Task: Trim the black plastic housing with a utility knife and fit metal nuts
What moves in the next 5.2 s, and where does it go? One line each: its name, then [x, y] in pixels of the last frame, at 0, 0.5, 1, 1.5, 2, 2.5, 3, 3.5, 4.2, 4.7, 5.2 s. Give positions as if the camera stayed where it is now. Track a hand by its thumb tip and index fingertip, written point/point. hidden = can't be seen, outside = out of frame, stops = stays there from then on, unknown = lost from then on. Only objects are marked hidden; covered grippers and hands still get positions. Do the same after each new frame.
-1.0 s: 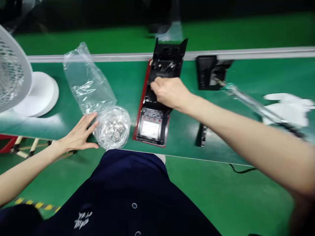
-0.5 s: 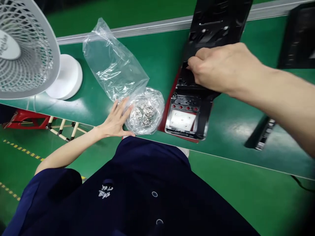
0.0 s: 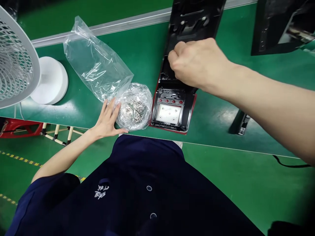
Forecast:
empty clear plastic bag: [97, 62] [97, 62] [91, 57] stops
small metal nut: hidden hidden hidden [171, 112] [194, 118] [186, 93] [181, 94] [186, 92] [194, 90] stops
left hand: [127, 133]/[121, 103] [125, 127]/[117, 97] [95, 102]/[93, 87] [128, 121]/[138, 112] [136, 114]/[147, 108] [133, 115]/[140, 109] [132, 114]/[140, 108] [129, 112]/[136, 107] [132, 97]/[133, 99] [135, 95]/[138, 94] [136, 97]/[137, 101]
right hand: [184, 60]/[181, 61] [142, 102]/[141, 104] [140, 99]/[137, 101] [170, 111]/[169, 106] [192, 116]/[193, 111] [186, 88]/[183, 89] [179, 91]/[177, 93] [181, 94]/[179, 91] [193, 114]/[197, 109] [197, 116]/[200, 116] [197, 122]/[202, 124]

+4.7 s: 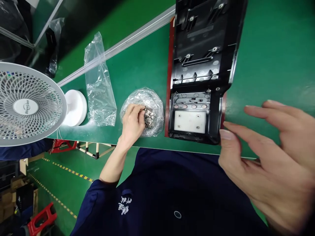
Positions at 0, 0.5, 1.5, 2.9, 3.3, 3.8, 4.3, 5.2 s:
black plastic housing: [201, 68] [201, 68] [201, 68] [201, 68] [201, 68] [192, 74] [190, 74] [198, 75]
small metal nut: hidden hidden [142, 112] hidden [176, 105] [192, 93] [191, 95] [187, 97]
left hand: [142, 110]/[146, 109] [143, 112]/[145, 116] [140, 112]/[142, 113] [172, 150]/[168, 143] [171, 106]/[175, 107] [184, 94]/[187, 97] [184, 97]/[187, 96] [175, 116]/[156, 97]
right hand: [223, 129]/[228, 127] [226, 137]/[233, 139] [188, 148]/[189, 148] outside [295, 129]/[297, 132] [311, 133]/outside [305, 133]/[308, 133] [284, 111]/[264, 88]

